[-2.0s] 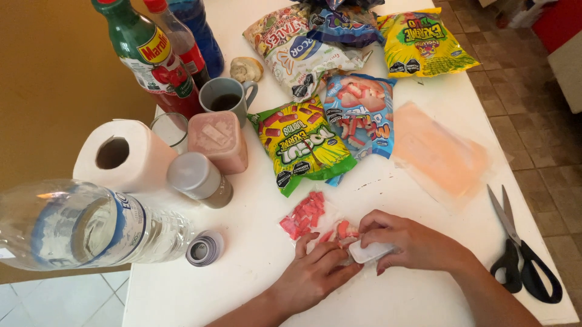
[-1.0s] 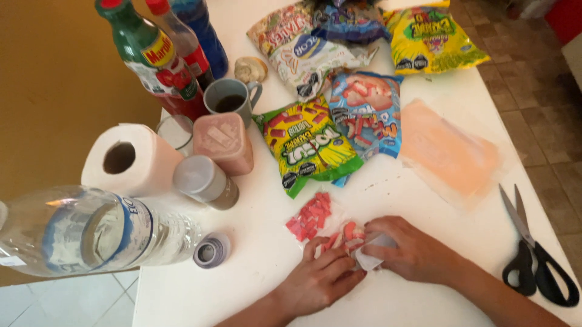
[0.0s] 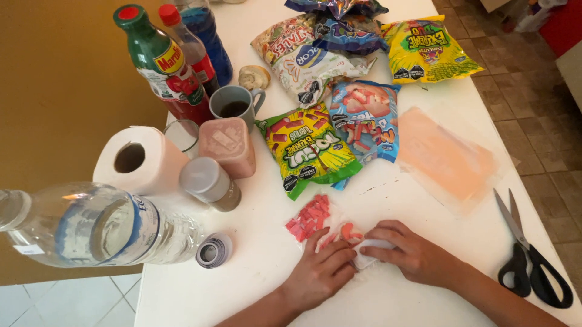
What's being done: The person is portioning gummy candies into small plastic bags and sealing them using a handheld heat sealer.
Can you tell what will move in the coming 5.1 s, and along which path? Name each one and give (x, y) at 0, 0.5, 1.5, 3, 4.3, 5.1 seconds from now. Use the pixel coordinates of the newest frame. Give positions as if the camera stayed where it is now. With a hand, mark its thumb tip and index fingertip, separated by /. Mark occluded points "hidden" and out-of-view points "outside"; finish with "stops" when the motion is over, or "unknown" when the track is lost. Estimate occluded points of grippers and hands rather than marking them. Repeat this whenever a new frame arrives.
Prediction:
small white handheld heat sealer: (373, 252) (372, 245) (337, 210) (337, 212) (336, 216) (338, 219)
small clear bag of red and pink-white gummies: (326, 229) (324, 227) (309, 209) stops
left hand: (357, 261)/(345, 270) (357, 264)/(348, 256) (313, 217)/(299, 228) (315, 219)/(318, 208) (309, 221)/(318, 212) (312, 221)/(320, 214)
right hand: (387, 251)/(363, 248) (380, 253)/(359, 244) (335, 219)/(324, 201) (336, 221)/(322, 199) (330, 222)/(322, 205) (333, 228)/(322, 207)

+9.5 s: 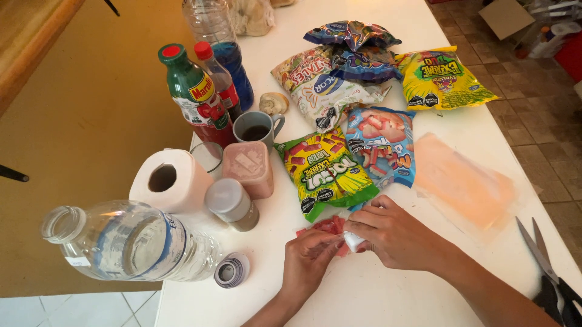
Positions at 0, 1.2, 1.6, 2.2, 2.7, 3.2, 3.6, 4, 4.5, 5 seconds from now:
small white handheld heat sealer: (356, 239) (362, 240) (364, 239) (365, 240) (363, 237) (361, 240) (366, 241) (365, 239) (384, 253) (409, 248)
left hand: (341, 244)/(342, 238) (340, 244)/(341, 242) (340, 243)/(342, 242) (339, 243)/(341, 241) (338, 244)/(341, 241) (342, 243)/(344, 239) (341, 243)/(343, 241) (340, 241)/(343, 242) (335, 238)/(338, 234) (332, 236)/(336, 229)
right hand: (354, 246)/(346, 230) (361, 250)/(353, 232) (364, 250)/(353, 229) (365, 250)/(354, 229) (363, 237)/(354, 228) (359, 246)/(352, 231) (366, 252)/(354, 230) (364, 242)/(358, 229) (392, 253)/(377, 233) (412, 268)/(412, 236)

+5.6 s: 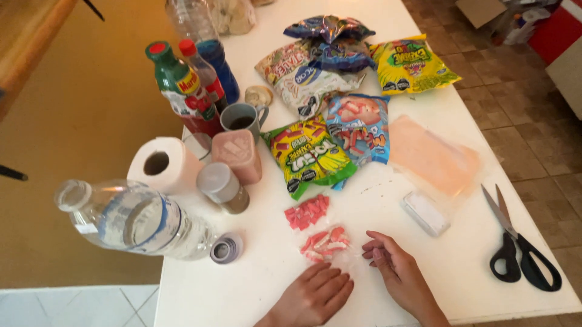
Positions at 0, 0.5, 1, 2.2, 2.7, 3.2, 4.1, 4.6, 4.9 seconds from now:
small clear bag of red and pink-white gummies: (318, 233) (323, 236) (339, 269) (344, 252) (339, 244) (340, 257) stops
left hand: (340, 289)/(349, 282) (304, 224)/(303, 210) (330, 271)/(307, 248) (336, 211)/(339, 210) (326, 274)/(329, 274) (326, 294)/(321, 301) (322, 275)/(326, 277) (318, 264)/(318, 272) (318, 263)/(313, 256)
right hand: (376, 250)/(367, 236) (366, 263)/(371, 238) (372, 251)/(385, 226) (379, 211)/(385, 201) (377, 268)/(378, 262) (371, 290)/(368, 277) (373, 270)/(378, 256) (367, 276)/(370, 267) (356, 286)/(339, 272)

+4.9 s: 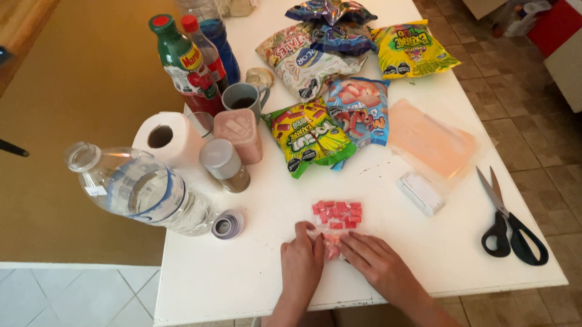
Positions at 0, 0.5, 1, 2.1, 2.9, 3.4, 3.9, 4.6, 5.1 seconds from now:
small clear bag of red and pink-white gummies: (337, 230) (340, 234) (345, 175) (334, 136) (334, 142) (361, 137) (351, 144) (349, 141) (355, 139)
left hand: (318, 237)/(313, 231) (333, 244)/(332, 225) (325, 165)/(323, 163) (306, 114)/(311, 110) (304, 120)/(306, 115) (314, 122)/(315, 131) (299, 123)/(301, 128) (313, 116)/(319, 124) (327, 131)/(318, 108)
right hand: (354, 257)/(338, 243) (353, 223)/(341, 214) (362, 180)/(362, 145) (366, 110)/(362, 108) (362, 125)/(357, 121) (410, 108)/(398, 115) (397, 113)/(395, 121) (387, 106)/(384, 117) (397, 100)/(394, 114)

